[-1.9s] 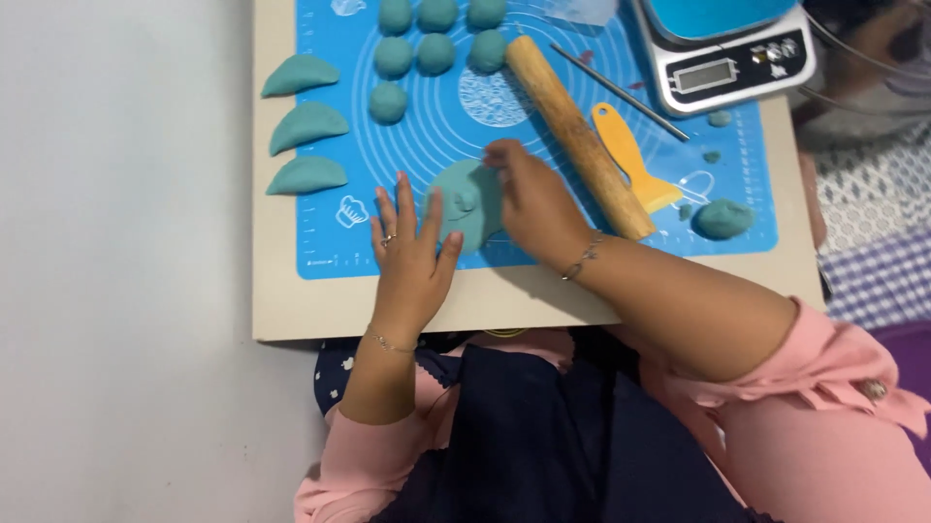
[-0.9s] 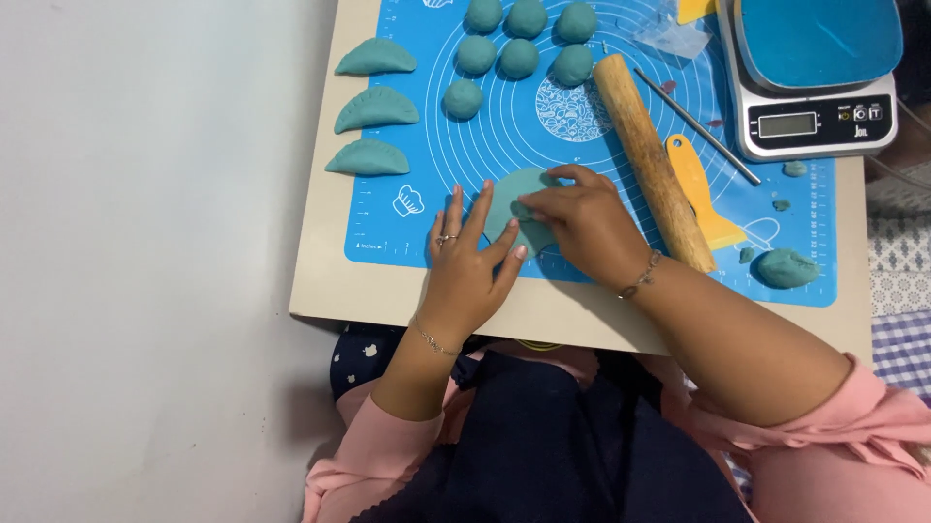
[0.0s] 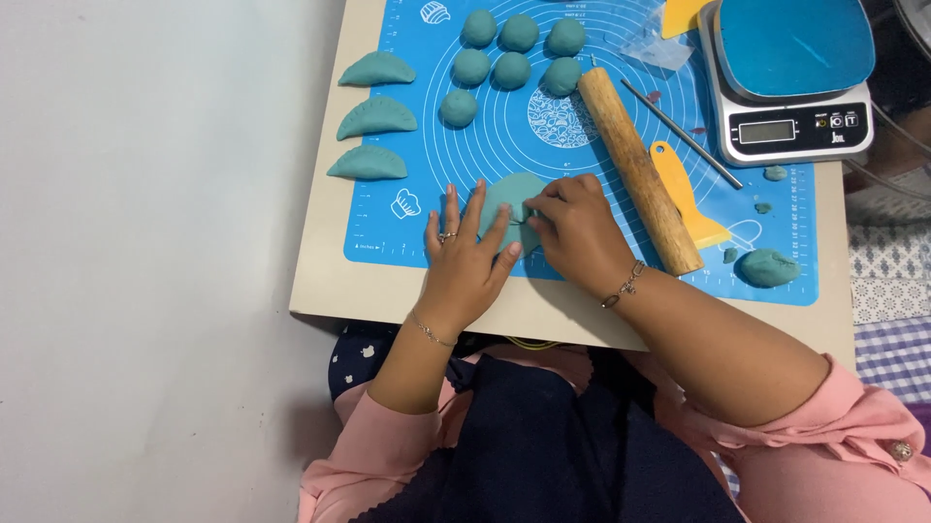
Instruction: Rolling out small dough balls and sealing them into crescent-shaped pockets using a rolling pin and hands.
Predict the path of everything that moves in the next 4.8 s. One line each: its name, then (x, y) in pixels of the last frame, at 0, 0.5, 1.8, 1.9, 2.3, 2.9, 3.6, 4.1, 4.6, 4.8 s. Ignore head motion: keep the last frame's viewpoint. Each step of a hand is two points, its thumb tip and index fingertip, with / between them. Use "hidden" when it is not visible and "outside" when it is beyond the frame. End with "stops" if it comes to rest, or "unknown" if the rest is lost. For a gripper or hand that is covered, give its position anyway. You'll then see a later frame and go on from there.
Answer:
left hand: (519, 244)/(509, 211) (523, 245)/(515, 208) (505, 238)/(500, 195) (472, 224)/(462, 194) (491, 177)/(493, 171) (519, 181)/(522, 169) (530, 185)/(529, 182) (534, 184)/(533, 181) (527, 189)/(531, 179) (519, 187)/(523, 181)
right hand: (540, 218)/(531, 206) (522, 213)/(521, 210) (766, 283)/(759, 257) (786, 273)/(775, 234) (543, 209)/(545, 188) (540, 196)/(543, 183) (550, 195)/(548, 188) (551, 200)/(550, 191) (551, 199)/(551, 189) (543, 197)/(546, 184)

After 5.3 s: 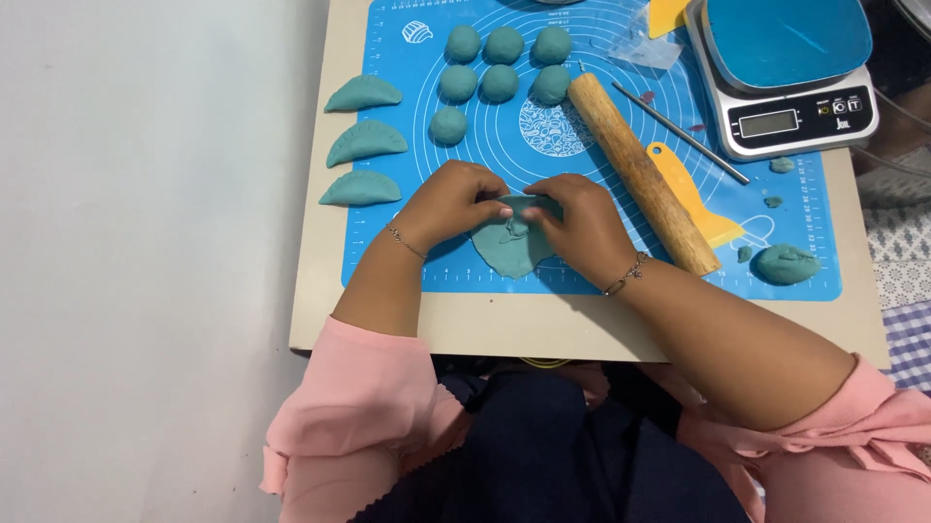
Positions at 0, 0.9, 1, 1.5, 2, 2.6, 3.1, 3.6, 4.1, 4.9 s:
left hand: (505, 210)/(507, 202) (501, 211)/(492, 212) (503, 204)/(501, 204) (493, 214)/(489, 212) (487, 223)/(474, 221) (488, 234)/(466, 233) (487, 222)/(471, 227) (495, 211)/(490, 211) (519, 210)/(517, 199) (528, 200)/(524, 199)
right hand: (532, 205)/(530, 190) (526, 193)/(517, 189) (520, 195)/(515, 189) (511, 197)/(509, 189) (505, 204)/(502, 191) (510, 190)/(498, 188) (509, 195)/(499, 187) (537, 191)/(529, 183) (539, 204)/(532, 193) (556, 220)/(558, 206)

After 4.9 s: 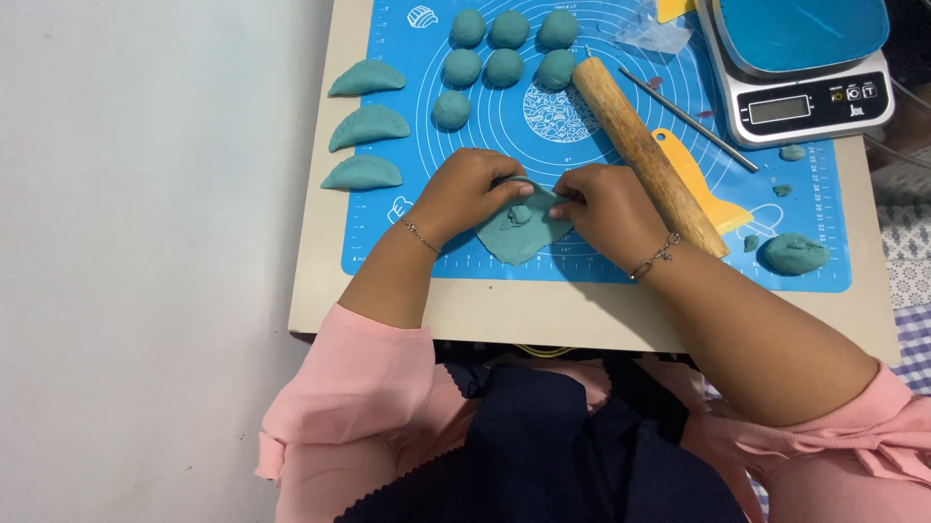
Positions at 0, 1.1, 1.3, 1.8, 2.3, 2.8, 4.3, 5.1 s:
left hand: (529, 187)/(526, 186) (530, 198)/(524, 185) (505, 204)/(497, 193) (496, 214)/(484, 204) (493, 203)/(477, 194) (473, 232)/(476, 205) (533, 279)/(521, 246) (537, 274)/(523, 234)
right hand: (558, 208)/(560, 195) (556, 221)/(557, 200) (555, 216)/(557, 199) (558, 218)/(561, 186) (565, 232)/(545, 225) (562, 230)/(553, 238) (558, 269)/(527, 252) (557, 271)/(527, 254)

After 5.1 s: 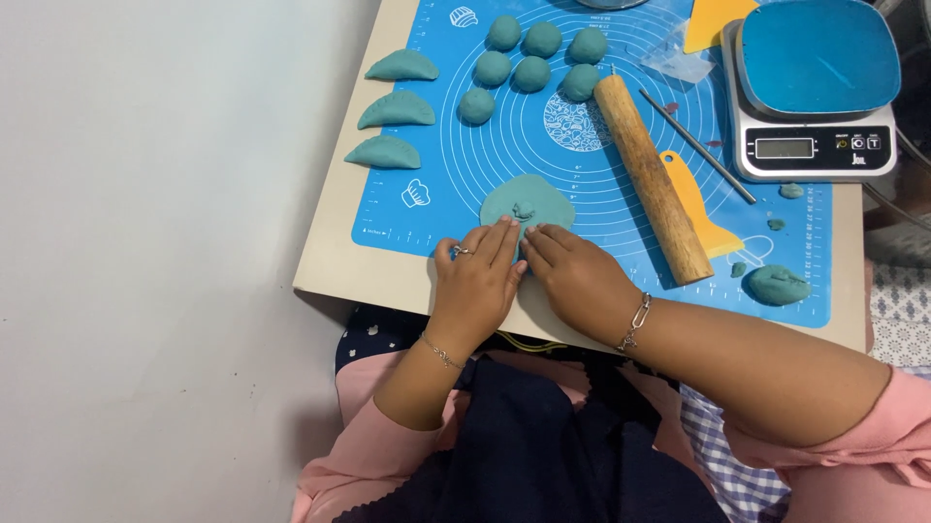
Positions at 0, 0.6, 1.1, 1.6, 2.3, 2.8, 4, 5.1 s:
left hand: (527, 259)/(519, 221) (535, 280)/(530, 237) (539, 275)/(533, 239) (507, 186)/(502, 175) (521, 186)/(522, 179) (509, 213)/(514, 212) (556, 296)/(536, 231) (545, 284)/(510, 228)
right hand: (545, 259)/(520, 240) (555, 257)/(534, 233) (574, 234)/(554, 213) (552, 206)/(564, 186) (558, 193)/(553, 184) (559, 220)/(543, 210) (586, 219)/(551, 211) (562, 266)/(532, 231)

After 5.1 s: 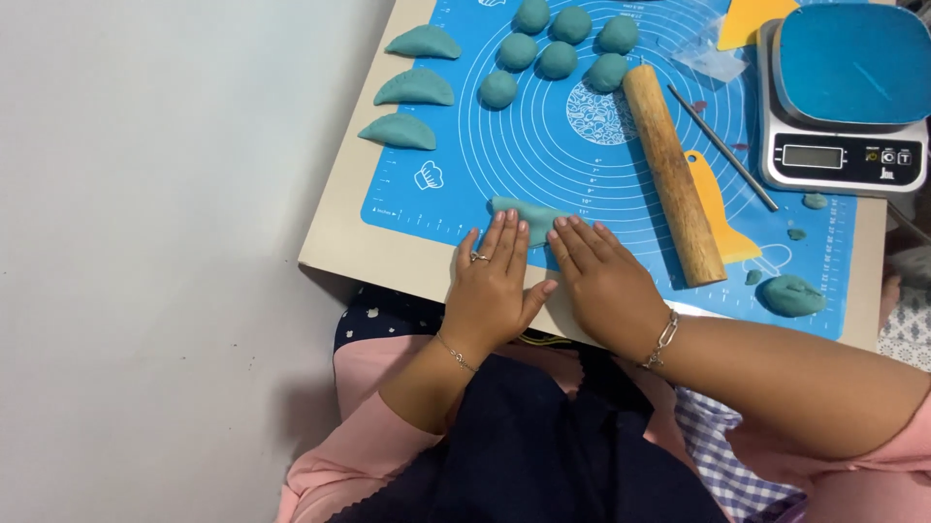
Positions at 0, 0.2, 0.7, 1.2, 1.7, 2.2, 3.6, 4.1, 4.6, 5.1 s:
left hand: (557, 284)/(524, 224) (558, 285)/(527, 222) (559, 288)/(534, 230) (557, 285)/(543, 235) (562, 290)/(549, 238) (572, 282)/(554, 235) (567, 281)/(551, 239) (566, 281)/(556, 237) (592, 274)/(575, 235) (510, 231)/(499, 196)
right hand: (575, 267)/(547, 229) (560, 273)/(534, 236) (564, 273)/(536, 238) (568, 271)/(546, 238) (593, 262)/(567, 227) (592, 261)/(571, 226) (600, 257)/(576, 235) (596, 258)/(577, 232) (627, 237)/(588, 227) (600, 261)/(573, 230)

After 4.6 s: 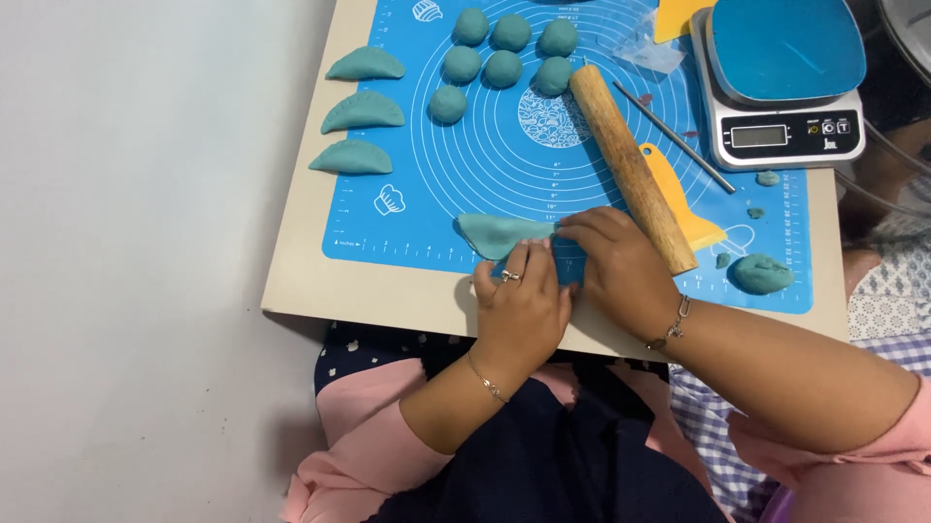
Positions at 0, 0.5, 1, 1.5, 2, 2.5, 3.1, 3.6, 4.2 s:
left hand: (569, 279)/(548, 242) (482, 247)/(466, 213) (489, 256)/(473, 226) (501, 265)/(487, 239) (513, 272)/(511, 249) (543, 285)/(528, 247) (553, 288)/(526, 254) (559, 285)/(526, 253) (554, 282)/(515, 255)
right hand: (598, 238)/(559, 232) (575, 265)/(545, 237) (570, 267)/(544, 235) (557, 266)/(541, 239) (544, 268)/(530, 246) (578, 246)/(549, 238) (579, 247)/(547, 250) stops

